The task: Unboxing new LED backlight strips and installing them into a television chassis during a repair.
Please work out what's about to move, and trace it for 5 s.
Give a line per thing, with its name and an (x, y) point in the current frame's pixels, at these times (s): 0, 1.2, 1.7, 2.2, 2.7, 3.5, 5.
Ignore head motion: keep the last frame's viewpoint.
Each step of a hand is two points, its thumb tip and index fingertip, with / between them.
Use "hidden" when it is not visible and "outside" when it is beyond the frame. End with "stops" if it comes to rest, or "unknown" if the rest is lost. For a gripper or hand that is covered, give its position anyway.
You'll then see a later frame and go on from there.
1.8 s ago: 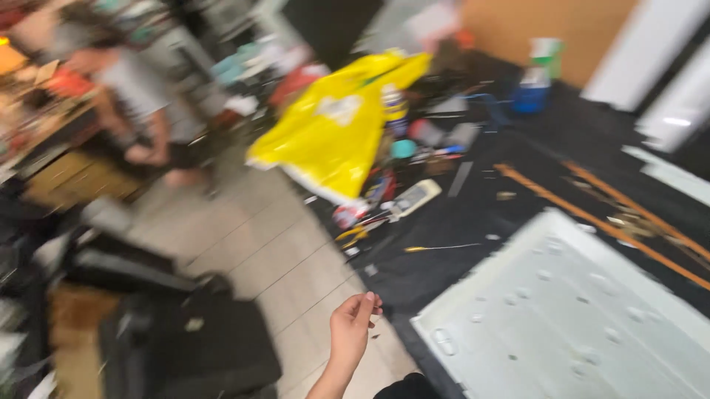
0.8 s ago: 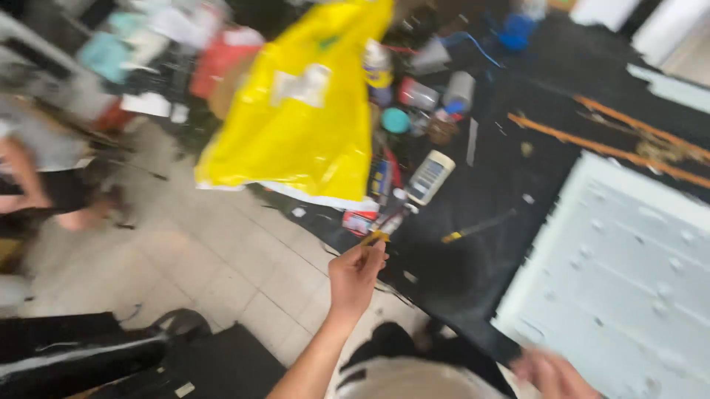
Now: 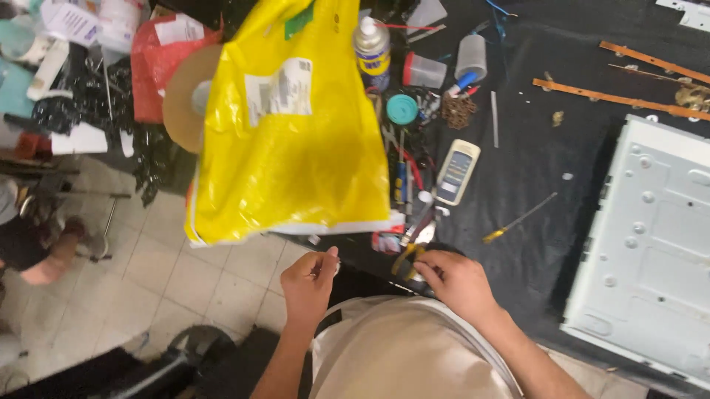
yellow plastic mailer bag: (291, 127) (281, 112) (302, 116) (303, 109) (301, 113) (301, 110) (291, 115)
red-handled cutting pliers: hidden (201, 181) (201, 181) (201, 181) (201, 181) (201, 181) (171, 264)
left hand: (336, 254)/(335, 266) (229, 228)/(213, 212) (248, 215)/(252, 209) (253, 207)/(254, 200) (242, 211)/(248, 207) (247, 205)/(246, 197) (150, 285)/(194, 241)
right hand: (419, 266)/(419, 267) (231, 216)/(228, 204) (261, 213)/(263, 202) (257, 191)/(259, 188) (248, 178)/(251, 176) (242, 191)/(247, 185) (248, 209)/(247, 197)

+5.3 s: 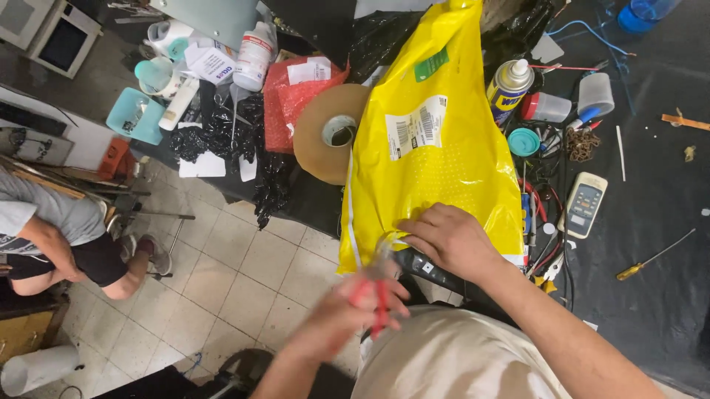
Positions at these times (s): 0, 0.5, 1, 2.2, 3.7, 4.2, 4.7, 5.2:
yellow plastic mailer bag: (433, 146) (440, 148) (437, 146) (436, 148) (451, 150) (450, 148) (447, 145) (443, 148)
red-handled cutting pliers: (375, 288) (380, 247) (384, 236) (297, 219) (342, 223) (300, 207) (296, 197) (296, 197)
left hand: (387, 321)/(397, 273) (358, 262)/(378, 239) (359, 263)/(376, 233) (306, 227)/(292, 212) (335, 233)/(323, 235) (308, 215)/(297, 221) (363, 216)/(361, 214) (424, 234)/(410, 237)
right hand: (406, 240)/(398, 226) (406, 238)/(406, 235) (407, 239)/(409, 235) (419, 234)/(418, 229) (456, 214)/(457, 216) (436, 226)/(437, 222) (434, 227)/(436, 223) (422, 221)/(430, 221)

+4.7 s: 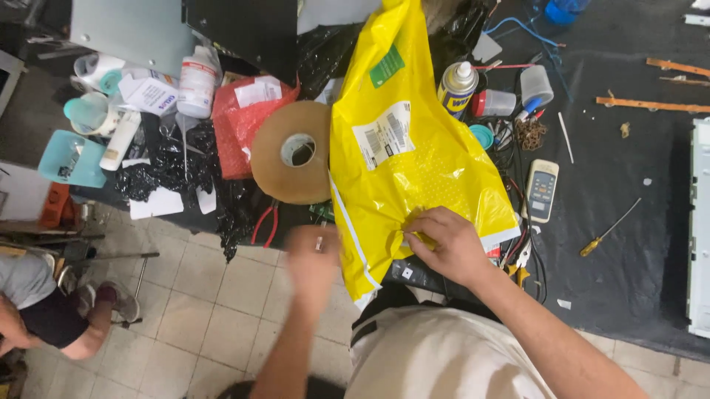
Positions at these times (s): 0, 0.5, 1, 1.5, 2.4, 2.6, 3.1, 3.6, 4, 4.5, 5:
yellow plastic mailer bag: (406, 153) (403, 155) (403, 149) (403, 154) (410, 155) (408, 155) (395, 163) (392, 170) (397, 168) (394, 176) (384, 175)
left hand: (334, 234)/(332, 232) (398, 243)/(385, 248) (392, 246)/(383, 254) (403, 237)/(386, 239) (405, 266)/(406, 253) (415, 281)/(395, 258) (373, 281)/(344, 280) (365, 290)/(333, 283) (382, 292)/(355, 291) (323, 278)/(327, 278) (322, 291)/(331, 292)
right hand: (407, 235)/(407, 231) (394, 230)/(401, 230) (411, 191)/(415, 189) (424, 221)/(421, 215) (413, 253)/(416, 247) (409, 261)/(429, 253) (433, 260)/(460, 249) (440, 251)/(461, 245) (367, 272)/(377, 274) (353, 273)/(363, 269) (372, 298)/(374, 283)

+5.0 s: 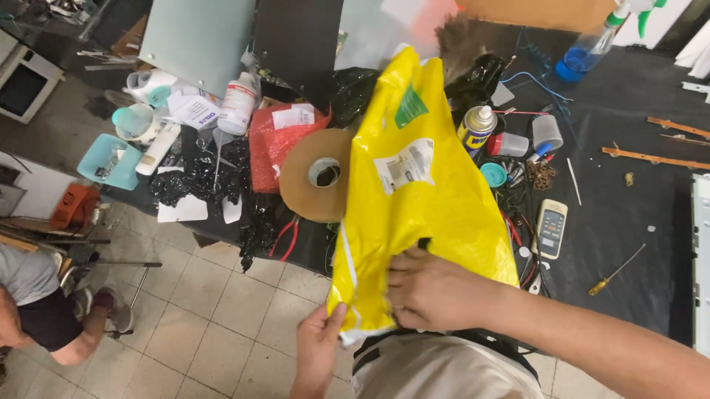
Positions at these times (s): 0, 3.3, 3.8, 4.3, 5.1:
yellow plastic mailer bag: (416, 199) (468, 223) stops
yellow-handled screwdriver: (617, 269) (617, 269) (617, 269) (604, 301) outside
left hand: (345, 307)/(352, 309) (534, 279)/(528, 272) (587, 290)/(577, 286) (594, 309)/(587, 304) unknown

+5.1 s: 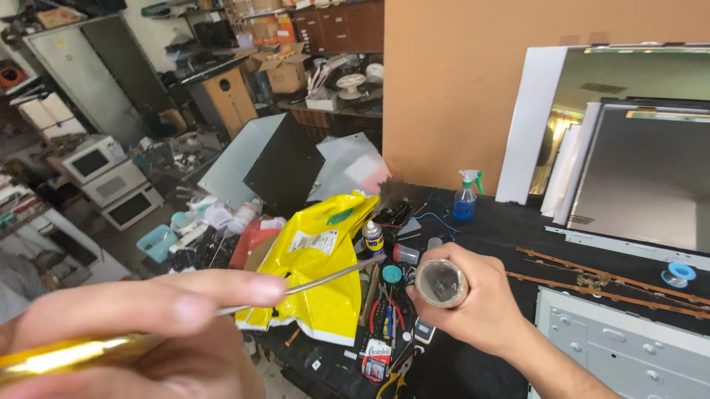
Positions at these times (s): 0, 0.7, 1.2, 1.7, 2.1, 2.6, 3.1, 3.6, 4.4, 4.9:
yellow-handled screwdriver: (405, 360) (283, 326) (326, 327) (442, 285) (471, 282) (470, 281) (474, 286) (492, 305) (490, 316) (512, 333)
long cardboard tube: (442, 283) (444, 292) (454, 282) (479, 270) (508, 260) (503, 263) (516, 260) (528, 281) (531, 296) (550, 313)
right hand: (408, 297)/(423, 278) (411, 305)/(426, 285) (422, 291)/(435, 271) (457, 299)/(483, 264) (482, 275)/(510, 264) (511, 279)/(539, 279) (535, 252)/(535, 216) (551, 266)/(568, 286) (544, 288)/(542, 273) (606, 316)/(632, 338)

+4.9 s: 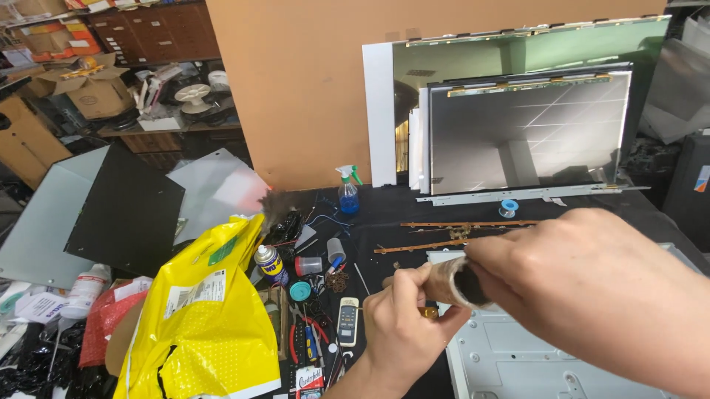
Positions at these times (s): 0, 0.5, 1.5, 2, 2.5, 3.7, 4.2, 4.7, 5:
yellow-handled screwdriver: (428, 313) outside hidden hidden hidden hidden hidden hidden hidden
long cardboard tube: (453, 283) (428, 341) (477, 383) (336, 240) (346, 240) outside (179, 244) (234, 279) (234, 266)
left hand: (465, 293)/(424, 272) (426, 380)/(426, 359) (402, 319)/(431, 348) (369, 241)/(346, 233) (400, 298)/(376, 302) outside (193, 235)/(183, 237) (248, 268)/(230, 279) (237, 266)/(233, 268)
right hand: (493, 270)/(515, 281) (472, 389)/(502, 386) unknown

